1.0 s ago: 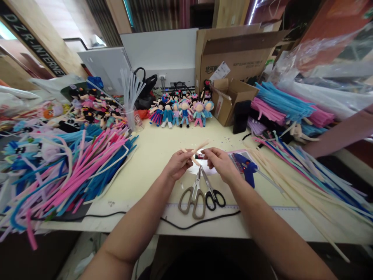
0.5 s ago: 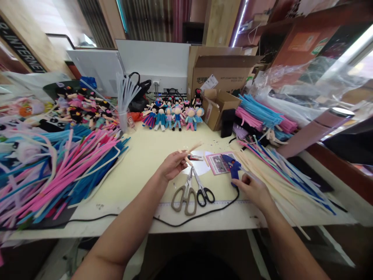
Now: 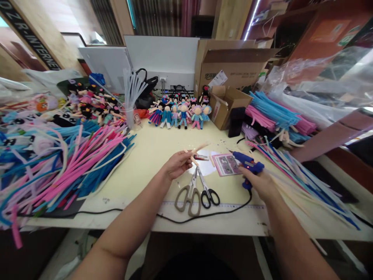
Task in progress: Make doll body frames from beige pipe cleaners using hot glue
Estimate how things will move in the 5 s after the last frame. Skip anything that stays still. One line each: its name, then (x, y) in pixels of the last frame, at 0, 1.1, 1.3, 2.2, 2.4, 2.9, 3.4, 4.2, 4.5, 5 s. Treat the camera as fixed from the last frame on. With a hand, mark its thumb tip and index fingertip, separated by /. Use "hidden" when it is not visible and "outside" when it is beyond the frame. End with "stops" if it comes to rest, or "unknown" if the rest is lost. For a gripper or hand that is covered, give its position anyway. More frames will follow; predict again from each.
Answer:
blue hot glue gun: (249, 165) (213, 157) (213, 157) (212, 157) (213, 157) (213, 158) (213, 158) (220, 156) (241, 162) (241, 165)
left hand: (194, 153)/(195, 154) (189, 150)/(190, 152) stops
right hand: (239, 167)/(239, 166) (205, 162)/(212, 165) (205, 162)/(211, 164) (206, 162)/(210, 164) (206, 162)/(211, 164) (206, 162)/(210, 164) (206, 161)/(210, 164) (212, 159)/(214, 161) (232, 162)/(232, 162) (234, 182)/(238, 191)

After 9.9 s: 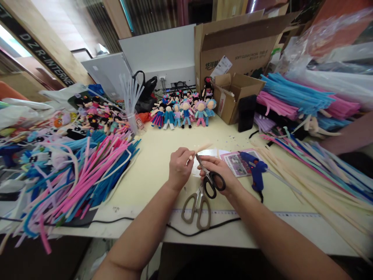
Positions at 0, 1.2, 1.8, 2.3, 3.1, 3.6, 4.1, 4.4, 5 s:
beige pipe cleaner doll frame: (195, 152) (184, 148) (195, 164) (198, 160) (199, 163) (200, 166) stops
black-handled scissors: (209, 173) (213, 176) (226, 191) stops
left hand: (192, 157)/(197, 154) (185, 150)/(184, 150) (201, 164)/(201, 163) (201, 160)/(201, 162) (199, 162)/(198, 162) (200, 164)/(199, 164) (201, 165)/(200, 164) (201, 165)/(200, 164) (200, 160)/(200, 164)
right hand: (201, 161)/(199, 158) (203, 165)/(201, 157) (202, 166)/(199, 159) (203, 161)/(204, 164) (199, 166)/(197, 169) (200, 169)/(197, 171) (202, 170)/(198, 170) (202, 169)/(199, 170) (198, 168)/(202, 172)

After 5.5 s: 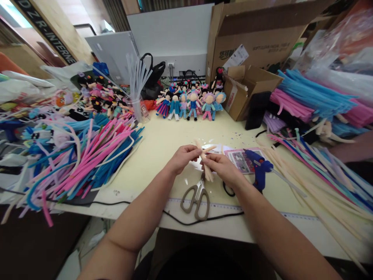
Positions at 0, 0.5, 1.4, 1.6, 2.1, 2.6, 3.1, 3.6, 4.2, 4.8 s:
beige pipe cleaner doll frame: (205, 158) (201, 155) (200, 156) (201, 157) (200, 156) (200, 156) (199, 156) (199, 155) (205, 149) (203, 148)
right hand: (202, 158)/(202, 164) (207, 157)/(206, 156) (212, 160)/(208, 160) (214, 160)/(211, 161) (209, 153)/(211, 157) (206, 159)/(213, 161) (208, 154)/(209, 157) (199, 162)/(199, 161) (203, 155)/(201, 158) (202, 155)/(201, 160)

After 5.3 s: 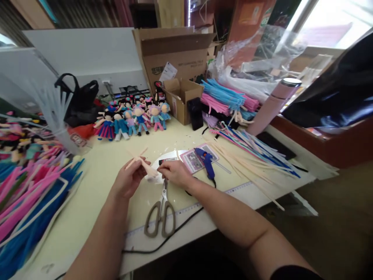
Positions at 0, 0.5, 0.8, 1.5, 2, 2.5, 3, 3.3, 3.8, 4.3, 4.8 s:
bent beige pipe cleaner: hidden hidden hidden hidden hidden hidden hidden (233, 149) (246, 124) (233, 126) hidden
left hand: (142, 160)/(144, 159) (144, 161)/(147, 159) (145, 162)/(148, 160) (146, 163)/(150, 161) (149, 166)/(153, 158) (145, 167)/(148, 156) stops
right hand: (160, 170)/(157, 173) (161, 181)/(162, 183) (166, 171)/(168, 178) (168, 185)/(159, 180) (181, 176)/(175, 174) (197, 192)/(198, 195) (222, 149)/(224, 150) (224, 147)/(224, 148) (249, 120)/(252, 120) (234, 127)/(233, 126) (230, 151)/(229, 152)

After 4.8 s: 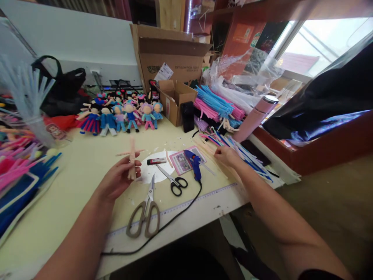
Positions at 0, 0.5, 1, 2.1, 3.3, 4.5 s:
blue hot glue gun: (195, 159) (195, 159) (195, 159) (193, 159) (165, 161) (165, 161)
long beige pipe cleaner: (228, 165) (218, 157) (243, 175) (163, 197) stops
left hand: (136, 165)/(138, 156) (137, 166)/(140, 156) (135, 166)/(139, 157) (127, 161)/(131, 163) (139, 161)/(137, 167) (138, 161)/(137, 167)
right hand: (217, 156)/(216, 157) (211, 156)/(209, 157) (226, 165)/(227, 161) (187, 164)/(193, 164) (157, 167)/(164, 167) (156, 166)/(161, 168)

